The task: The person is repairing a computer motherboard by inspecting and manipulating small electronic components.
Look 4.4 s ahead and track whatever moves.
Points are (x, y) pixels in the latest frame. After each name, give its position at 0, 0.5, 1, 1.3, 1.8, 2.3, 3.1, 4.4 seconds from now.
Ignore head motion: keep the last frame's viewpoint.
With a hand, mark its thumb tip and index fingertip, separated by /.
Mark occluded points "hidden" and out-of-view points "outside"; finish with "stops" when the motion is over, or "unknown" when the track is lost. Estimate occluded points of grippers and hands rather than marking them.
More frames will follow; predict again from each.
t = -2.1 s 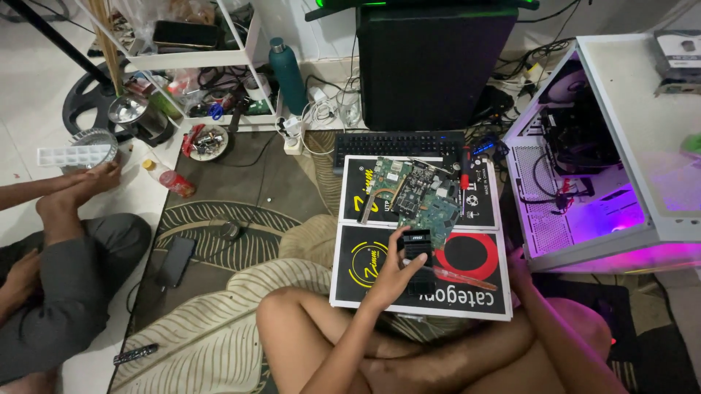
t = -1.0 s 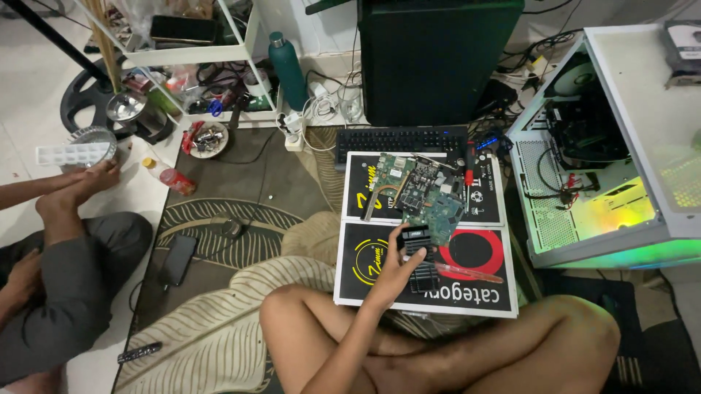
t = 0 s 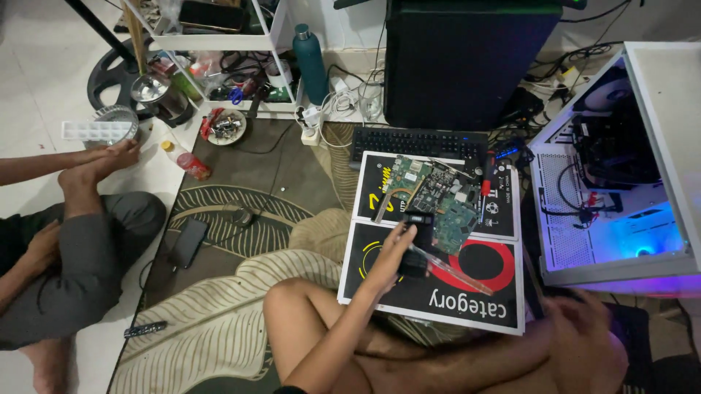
translucent red toothbrush: (451, 270) (442, 263) (454, 248) (442, 258) (444, 254) (441, 264) (449, 250) (459, 249)
right hand: (550, 309)/(577, 293) (448, 271)/(444, 257) (455, 253)/(459, 251) (451, 254)/(453, 255) (459, 254)/(454, 253) (456, 258)/(450, 251) (457, 257)/(455, 252) (462, 253)/(458, 247)

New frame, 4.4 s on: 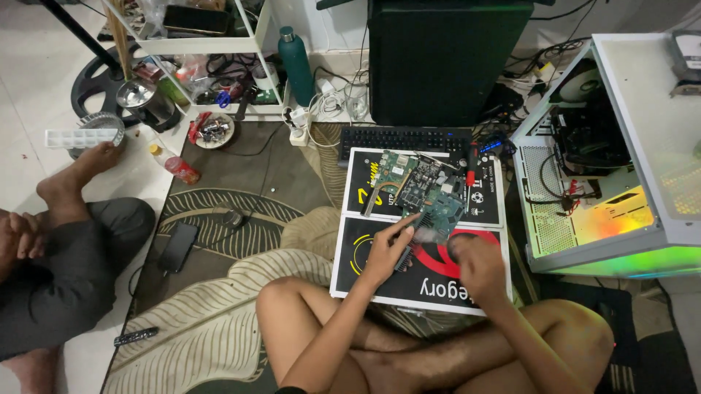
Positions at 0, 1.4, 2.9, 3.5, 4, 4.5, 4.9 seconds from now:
translucent red toothbrush: (449, 246) (453, 241) (467, 238) (458, 241) (432, 262) (429, 268) (441, 265)
left hand: (411, 229)/(418, 216) (410, 228)/(421, 216) (432, 250)/(427, 232) (406, 222)/(410, 220) (403, 224)/(410, 218) (405, 222)/(407, 218) (406, 225)/(413, 221)
right hand: (453, 251)/(448, 245) (452, 245)/(454, 238) (468, 241)/(465, 245) (459, 243)/(458, 242) (441, 259)/(442, 255) (437, 263)/(436, 260) (454, 257)/(452, 255)

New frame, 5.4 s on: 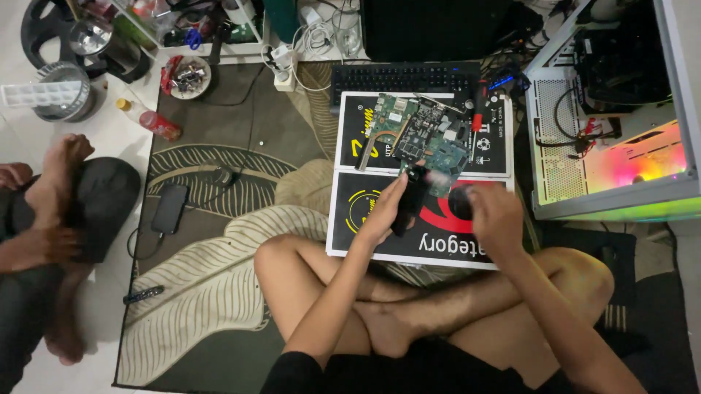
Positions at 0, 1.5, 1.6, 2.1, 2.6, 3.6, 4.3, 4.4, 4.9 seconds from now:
black finned heatsink: (410, 200) (434, 222) (434, 222) (432, 211) (438, 183) (416, 197) (403, 197) (409, 192) (421, 192)
translucent red toothbrush: (460, 189) (471, 255) (471, 247) (505, 190) (504, 191) (502, 192) (497, 192) (498, 194) (470, 211)
left hand: (408, 175)/(416, 171) (447, 239)/(446, 210) (447, 238)/(448, 207) (442, 223)/(428, 202) (440, 215)/(423, 161) (420, 183)/(400, 159) (384, 163)/(406, 163) (391, 165)/(409, 160) (439, 204)/(434, 177)
right hand: (463, 201)/(459, 201) (481, 266)/(497, 280) (477, 265)/(476, 266) (506, 204)/(492, 203) (503, 206)/(489, 202) (503, 205)/(487, 202) (498, 203)/(484, 197) (499, 203)/(484, 196) (473, 218)/(469, 205)

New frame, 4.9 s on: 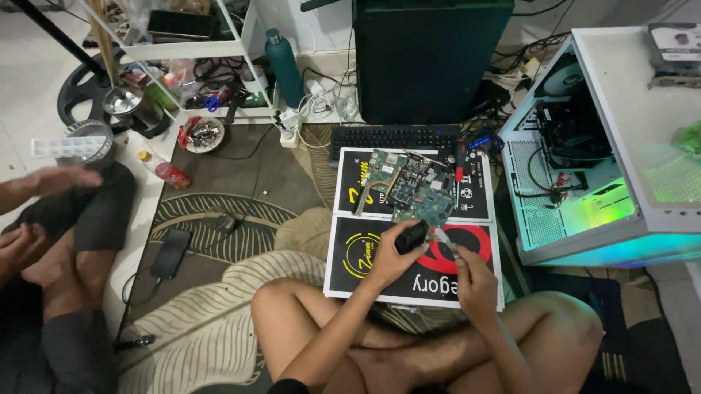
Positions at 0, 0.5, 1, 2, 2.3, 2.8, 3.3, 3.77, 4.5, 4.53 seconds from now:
black finned heatsink: (412, 238) (406, 232) (398, 234) (403, 239) (405, 240) (405, 236) stops
translucent red toothbrush: (457, 255) (446, 248) (442, 242) (428, 259) (443, 244) (444, 242) (441, 241) (429, 254) (438, 240) (439, 240)
left hand: (428, 248)/(422, 224) (425, 247)/(420, 237) (407, 216)/(407, 216) (400, 218)/(405, 213) (403, 221)/(410, 226) (405, 219)/(420, 218) (398, 213)/(412, 214) (394, 211)/(392, 209) (398, 221)/(400, 218) (398, 220)/(400, 217)
right hand: (460, 261)/(455, 250) (448, 252)/(442, 245) (445, 244)/(443, 239) (436, 261)/(432, 254) (441, 254)/(434, 249) (442, 252)/(440, 251) (441, 250)/(439, 250) (439, 259)/(432, 255) (442, 245)/(440, 242) (443, 244)/(441, 241)

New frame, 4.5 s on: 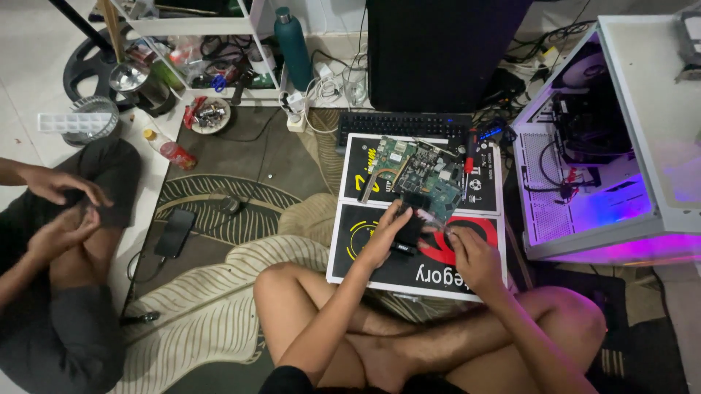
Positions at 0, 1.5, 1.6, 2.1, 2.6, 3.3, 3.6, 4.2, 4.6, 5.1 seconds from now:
translucent red toothbrush: (447, 231) (437, 251) (453, 237) (452, 238) (439, 250) (454, 235) (429, 257) (436, 249) (441, 242) (446, 235)
right hand: (451, 235)/(449, 232) (437, 252)/(441, 247) (447, 242)/(449, 241) (451, 241)/(453, 240) (448, 246)/(449, 242) (458, 241)/(452, 237) (446, 249)/(440, 247) (444, 249)/(440, 244) (449, 242)/(446, 237) (448, 241)/(446, 235)

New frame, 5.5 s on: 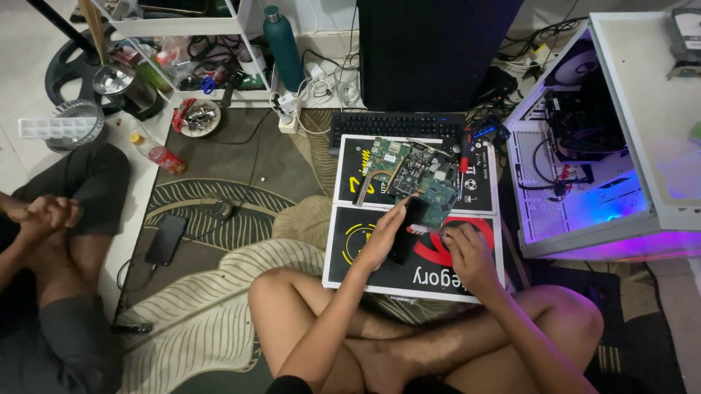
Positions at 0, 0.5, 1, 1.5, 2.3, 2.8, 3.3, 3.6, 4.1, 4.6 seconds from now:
translucent red toothbrush: (444, 234) (443, 234) (453, 228) (459, 223) (449, 232) (443, 242) (447, 239) (432, 248) (443, 236) (444, 236)
left hand: (402, 209)/(412, 198) (403, 209)/(408, 201) (406, 204)/(406, 198) (400, 209)/(415, 198) (407, 213)/(419, 202) (413, 218)/(419, 208) (409, 213)/(420, 208) (407, 208)/(416, 203) (402, 208)/(414, 202) (397, 207)/(411, 206)

